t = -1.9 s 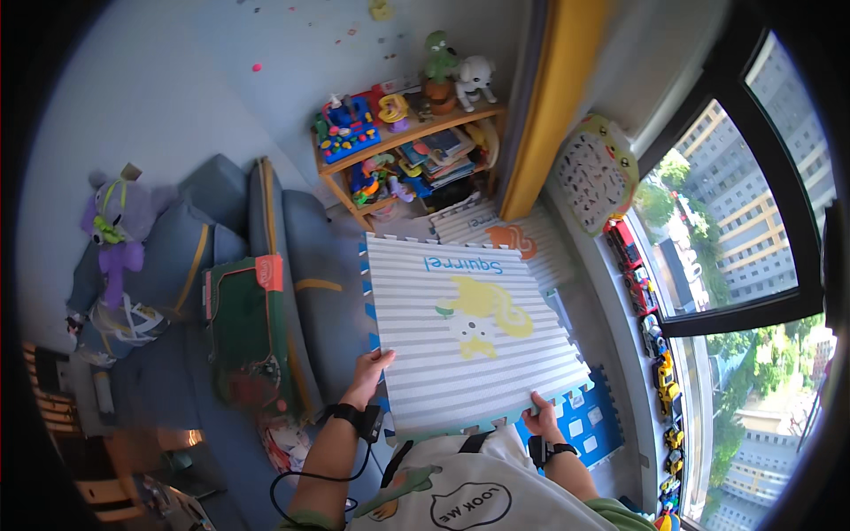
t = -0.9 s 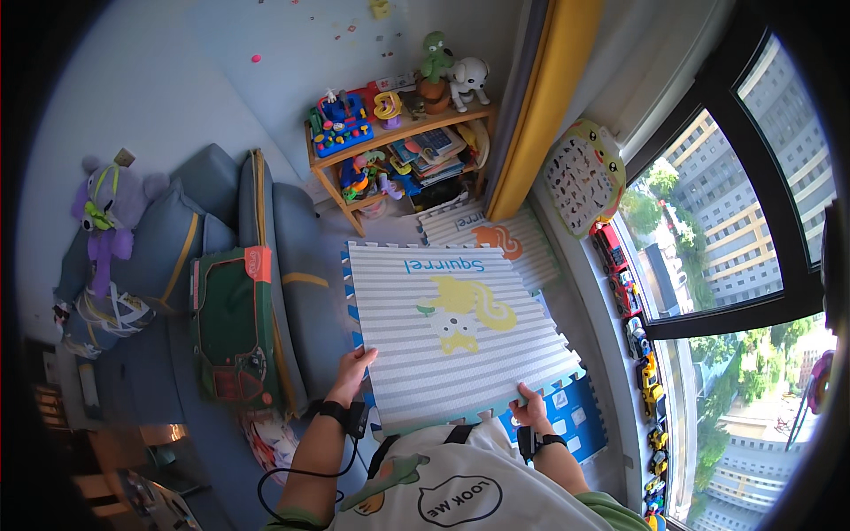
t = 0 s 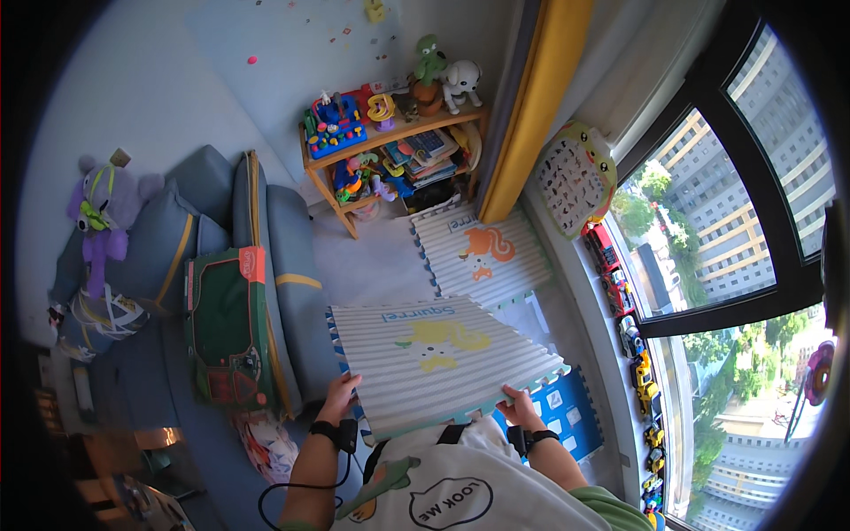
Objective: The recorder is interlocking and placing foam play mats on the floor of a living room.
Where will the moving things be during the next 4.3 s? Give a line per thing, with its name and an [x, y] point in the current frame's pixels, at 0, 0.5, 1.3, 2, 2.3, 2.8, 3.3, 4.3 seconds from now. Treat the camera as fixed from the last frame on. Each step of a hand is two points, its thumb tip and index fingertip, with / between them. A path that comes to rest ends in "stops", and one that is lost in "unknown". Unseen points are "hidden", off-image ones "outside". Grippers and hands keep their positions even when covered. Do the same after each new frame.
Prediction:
striped foam mat with yellow squirrel: [432, 353] [446, 348] [445, 346] [445, 340] [442, 342] [442, 338] [439, 325] [446, 334]
left hand: [360, 374]/[363, 370] [373, 395]/[375, 387] [375, 407]/[376, 398] [374, 402]/[374, 396] [373, 402]/[373, 397] [371, 402]/[368, 393] [374, 400]/[370, 388] [379, 403]/[376, 391]
right hand: [505, 382]/[504, 379] [511, 382]/[508, 379] [510, 380]/[509, 373] [507, 378]/[508, 368] [507, 378]/[507, 370] [506, 377]/[508, 369] [513, 373]/[513, 363] [512, 369]/[513, 361]

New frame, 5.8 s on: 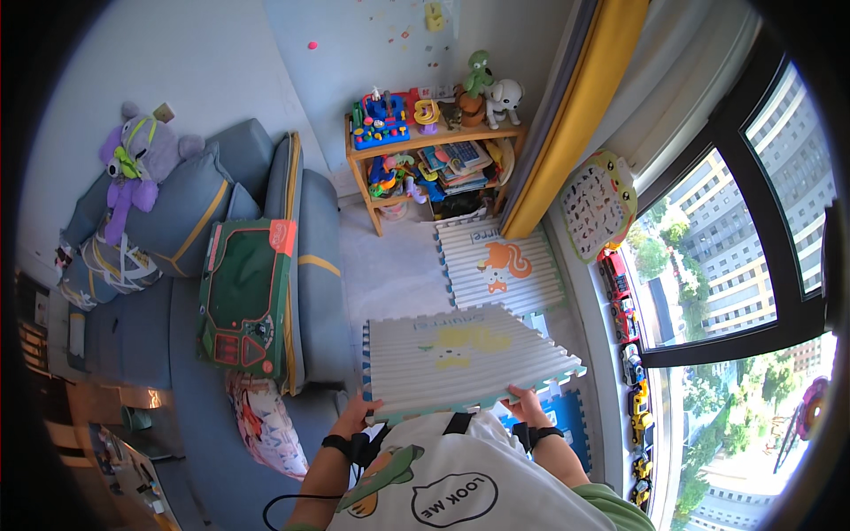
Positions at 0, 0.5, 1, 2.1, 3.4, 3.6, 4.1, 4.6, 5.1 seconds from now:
striped foam mat with yellow squirrel: [457, 352] [456, 378] [459, 375] [448, 318] [451, 369] [449, 362] [451, 353] stops
left hand: [382, 399]/[380, 390] [380, 400]/[384, 402] [373, 401]/[375, 399] [361, 388]/[353, 371] [363, 402]/[362, 398] [364, 402]/[364, 398] [368, 395]/[369, 389] stops
right hand: [510, 384]/[512, 374] [506, 395]/[504, 392] [503, 395]/[501, 392] [502, 379]/[499, 373] [495, 395]/[490, 395] [496, 390]/[490, 391] [500, 387]/[496, 384] stops

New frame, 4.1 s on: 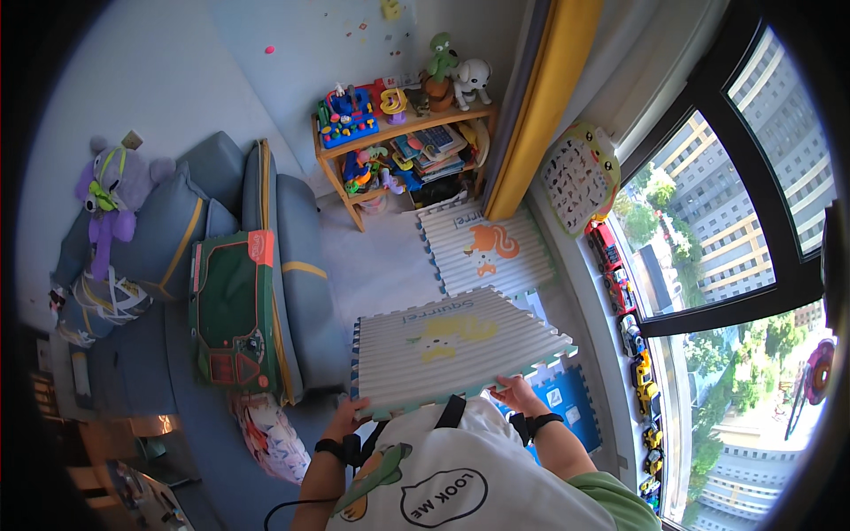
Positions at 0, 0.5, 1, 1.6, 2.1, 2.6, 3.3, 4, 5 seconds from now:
striped foam mat with yellow squirrel: [445, 344] [450, 346] [450, 340] [449, 334] [450, 337] [446, 336] [452, 345] [409, 292] [405, 285]
left hand: [366, 396]/[368, 390] [373, 395]/[369, 387] [372, 399]/[366, 383] [370, 390]/[364, 379] [368, 389]/[362, 377] [366, 388]/[359, 376] [369, 380]/[366, 371] [353, 370]/[339, 358] [354, 356]/[340, 350]
right hand: [499, 373]/[495, 371] [504, 378]/[499, 376] [502, 376]/[498, 374] [502, 373]/[498, 368] [501, 373]/[496, 370] [499, 368]/[494, 366] [505, 363]/[497, 365] [463, 335]/[465, 331] [476, 295]/[480, 287]

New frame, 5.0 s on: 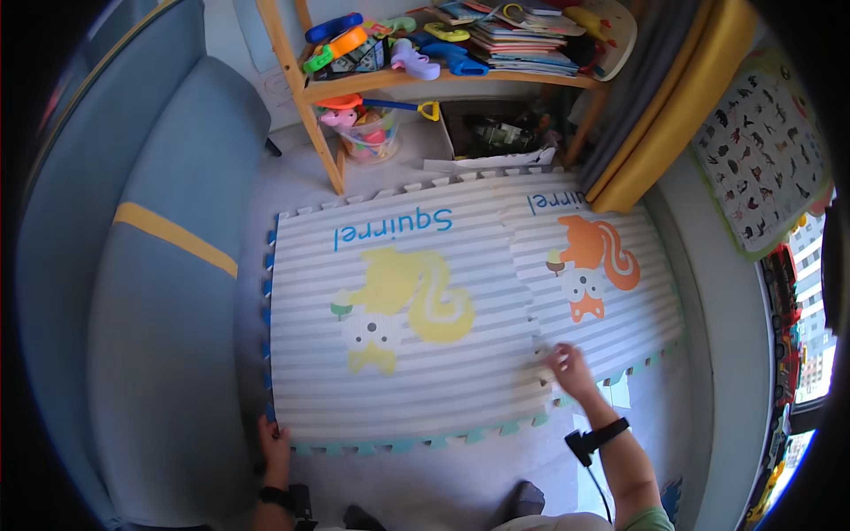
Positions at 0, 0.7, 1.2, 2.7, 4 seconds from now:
striped foam mat with yellow squirrel: [405, 312] [365, 314] [363, 311] [372, 312] [521, 359]
left hand: [285, 427]/[264, 409] [250, 416]/[244, 411] [249, 420]/[247, 412] [270, 417]/[254, 409] [400, 375]/[392, 369]
right hand: [549, 359]/[558, 343] [493, 369]/[506, 346] [499, 357]/[506, 353] [506, 362]/[511, 345] [622, 455]/[630, 453]

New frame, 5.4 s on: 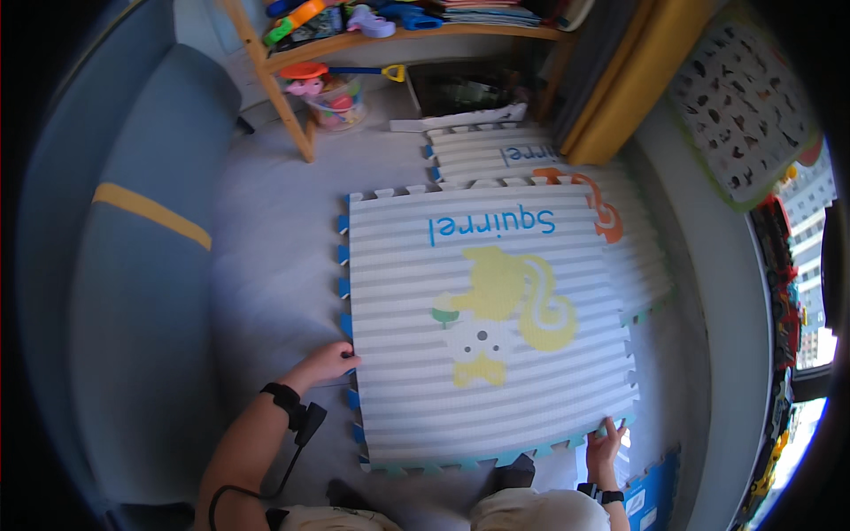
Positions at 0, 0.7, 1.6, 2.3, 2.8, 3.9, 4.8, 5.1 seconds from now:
striped foam mat with yellow squirrel: [493, 319] [417, 296] [412, 289] [411, 301] [406, 308] [372, 304] [331, 277] [336, 267]
left hand: [361, 359]/[355, 353] [310, 397]/[305, 399] [259, 310]/[248, 295] [265, 384]/[267, 378] [284, 369]/[293, 371] [252, 399]/[264, 384] [273, 402]/[275, 391] [272, 385]/[274, 377]
right hand: [610, 418]/[624, 409] [595, 308]/[601, 294] [523, 385]/[538, 356] [549, 317]/[562, 291] [548, 309]/[561, 279] [474, 380]/[496, 344] [462, 279]/[467, 274] [457, 299]/[478, 264]

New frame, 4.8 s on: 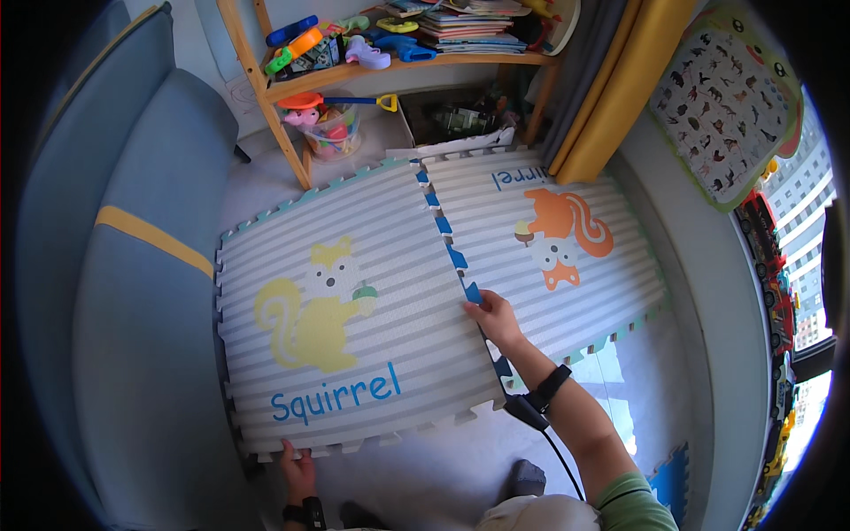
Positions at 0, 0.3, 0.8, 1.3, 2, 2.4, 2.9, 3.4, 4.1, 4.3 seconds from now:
left hand: [283, 438]/[282, 427] [280, 421]/[280, 413] [280, 425]/[275, 416] [284, 425]/[284, 427] [277, 425]/[284, 430] [283, 424]/[290, 436] [370, 317]/[368, 278] [452, 250]/[446, 220] [446, 231]/[438, 205] [430, 299]/[424, 270]
right hand: [468, 302]/[471, 297] [462, 322]/[479, 286] [466, 321]/[481, 300] [469, 325]/[483, 296] [469, 332]/[473, 298] [470, 329]/[470, 304] [444, 287]/[445, 257] [446, 293]/[443, 265] [456, 300]/[447, 273] [446, 295]/[439, 265]

